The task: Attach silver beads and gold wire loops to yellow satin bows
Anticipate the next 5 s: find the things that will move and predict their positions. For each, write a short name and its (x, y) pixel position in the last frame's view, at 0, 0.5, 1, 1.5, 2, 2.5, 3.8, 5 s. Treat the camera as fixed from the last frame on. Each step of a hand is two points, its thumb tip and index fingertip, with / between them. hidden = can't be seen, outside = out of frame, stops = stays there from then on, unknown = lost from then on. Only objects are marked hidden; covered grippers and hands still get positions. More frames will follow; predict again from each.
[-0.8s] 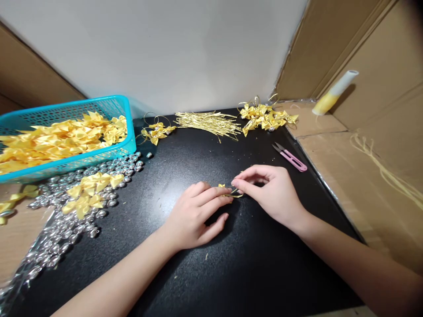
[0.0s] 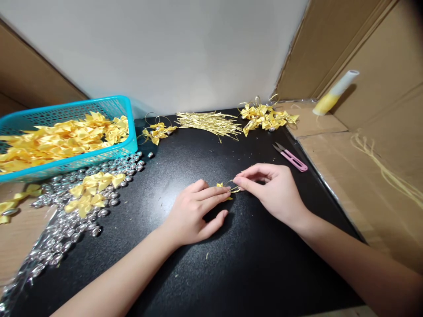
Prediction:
left hand: (225, 211)/(233, 197) (224, 211)/(233, 196) (224, 211)/(232, 197) (222, 209)/(230, 198) (219, 207)/(229, 198) (218, 203)/(228, 198) stops
right hand: (234, 179)/(235, 181) (235, 179)/(236, 180) (238, 172)/(243, 171) (247, 163)/(252, 162) (254, 156)/(259, 155) (248, 163)/(251, 156) (228, 190)/(238, 200) (239, 181)/(253, 192)

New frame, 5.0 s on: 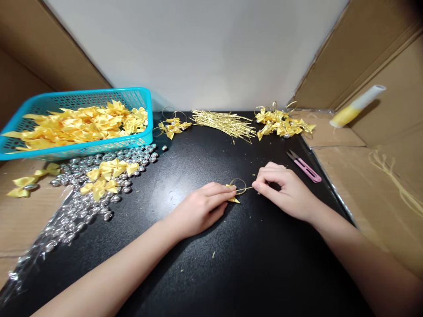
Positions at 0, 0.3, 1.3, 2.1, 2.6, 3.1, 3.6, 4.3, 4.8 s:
yellow satin bow with silver bead and gold wire loop: (232, 194) (232, 195) (231, 202) (225, 196) (226, 207) (227, 209) (227, 205) (233, 198) (233, 196)
left hand: (227, 205)/(240, 199) (224, 204)/(238, 201) (226, 206)/(228, 202) (223, 200)/(222, 192) (230, 203)/(224, 192) (227, 203)/(227, 195) (233, 205)/(234, 204) (230, 207)/(231, 195) (233, 199)/(238, 198)
right hand: (252, 183)/(264, 197) (253, 184)/(266, 197) (238, 199)/(235, 195) (240, 218)/(241, 220) (238, 202)/(232, 208) (236, 203)/(235, 210) (239, 202)/(239, 208) (239, 200)/(238, 207) (242, 195)/(243, 195)

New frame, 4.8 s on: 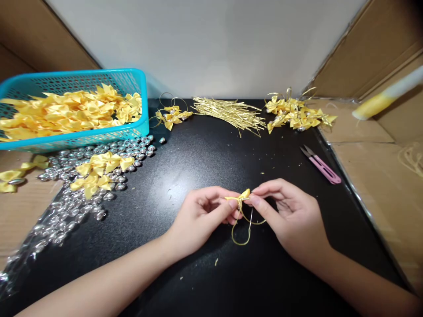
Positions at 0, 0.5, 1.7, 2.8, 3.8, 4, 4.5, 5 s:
yellow satin bow with silver bead and gold wire loop: (240, 199) (238, 195) (238, 194) (238, 199) (244, 206) (244, 214) (243, 209) (239, 206)
left hand: (240, 203)/(246, 201) (237, 201)/(244, 198) (235, 192)/(236, 196) (234, 196)/(234, 193) (245, 207)/(238, 213) (244, 207)/(235, 213) (239, 198)/(236, 211) (238, 209)/(230, 207)
right hand: (251, 198)/(252, 199) (254, 204)/(248, 208) (251, 213)/(251, 220) (247, 200)/(249, 205) (254, 208)/(251, 226) (256, 209)/(254, 231) (249, 205)/(261, 207) (248, 209)/(267, 214)

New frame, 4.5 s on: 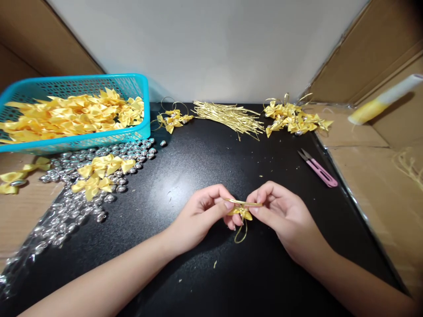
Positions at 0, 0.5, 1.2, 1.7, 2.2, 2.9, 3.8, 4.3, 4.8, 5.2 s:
yellow satin bow with silver bead and gold wire loop: (242, 211) (238, 208) (243, 211) (243, 206) (244, 202) (239, 209) (242, 213) (234, 207) (224, 189) (225, 193)
pink thread snips: (319, 169) (319, 169) (319, 169) (319, 169) (319, 169) (319, 169) (319, 169) (319, 169) (316, 160) (332, 156)
left hand: (238, 201)/(235, 213) (237, 211)/(229, 209) (241, 225)/(247, 226) (241, 220)/(245, 218) (242, 213)/(243, 217) (237, 205)/(235, 211) (239, 203)/(244, 208) (238, 204)/(234, 210) (232, 189)/(222, 184) (236, 197)/(224, 187)
right hand: (248, 207)/(260, 210) (247, 211)/(265, 217) (250, 225)/(259, 251) (250, 218)/(264, 245) (249, 213)/(261, 236) (246, 206)/(260, 203) (253, 198)/(259, 193) (263, 187)/(267, 180) (316, 164)/(314, 166) (331, 149)/(326, 158)

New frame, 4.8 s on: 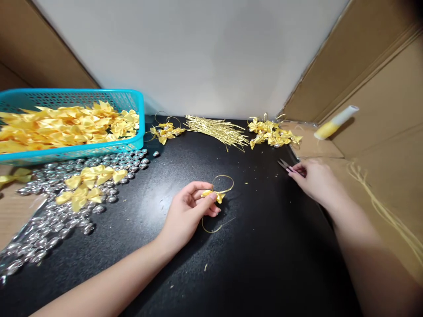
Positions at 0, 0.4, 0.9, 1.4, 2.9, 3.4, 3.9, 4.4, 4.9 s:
yellow satin bow with silver bead and gold wire loop: (213, 195) (215, 199) (218, 205) (219, 206) (236, 249) (263, 246) (239, 222) (212, 221) (213, 228)
pink thread snips: (291, 169) (297, 166) (243, 200) (242, 202) (253, 211) (261, 201) (310, 184) (294, 190) (255, 211)
left hand: (221, 195)/(212, 191) (224, 202)/(213, 194) (228, 208)/(219, 206) (229, 210)/(219, 208) (191, 175)/(189, 164) (258, 250)/(235, 223) (250, 220)/(248, 227) (222, 215)/(214, 212) (223, 219)/(217, 223)
right hand: (291, 172)/(291, 174) (296, 160)/(294, 167) (246, 202)/(245, 199) (244, 202)/(245, 203) (244, 206)/(250, 217) (244, 194)/(260, 209) (279, 175)/(297, 193) (267, 191)/(292, 200) (253, 216)/(260, 216)

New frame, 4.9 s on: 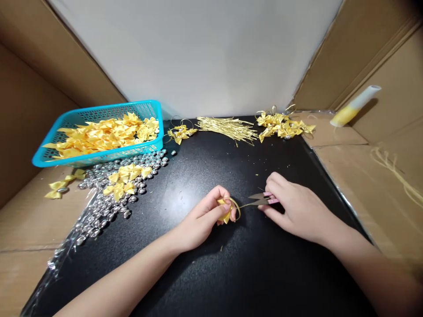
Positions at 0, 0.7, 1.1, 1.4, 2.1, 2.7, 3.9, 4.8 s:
yellow satin bow with silver bead and gold wire loop: (225, 211) (227, 211) (227, 210) (226, 209) (226, 205) (230, 206) (237, 203) (236, 203)
pink thread snips: (266, 199) (251, 208) (251, 207) (254, 203) (264, 178) stops
left hand: (234, 204)/(229, 207) (234, 203)/(232, 209) (233, 204)/(232, 210) (231, 201)/(230, 207) (230, 205)/(229, 199) (230, 215)/(223, 197) (232, 216)/(229, 218) (230, 217)/(230, 221)
right hand: (265, 204)/(271, 204) (248, 211)/(260, 214) (247, 210)/(260, 214) (251, 206)/(262, 210) (262, 179)/(258, 173) (243, 209)/(239, 211) (252, 214)/(243, 216) (241, 208)/(241, 212)

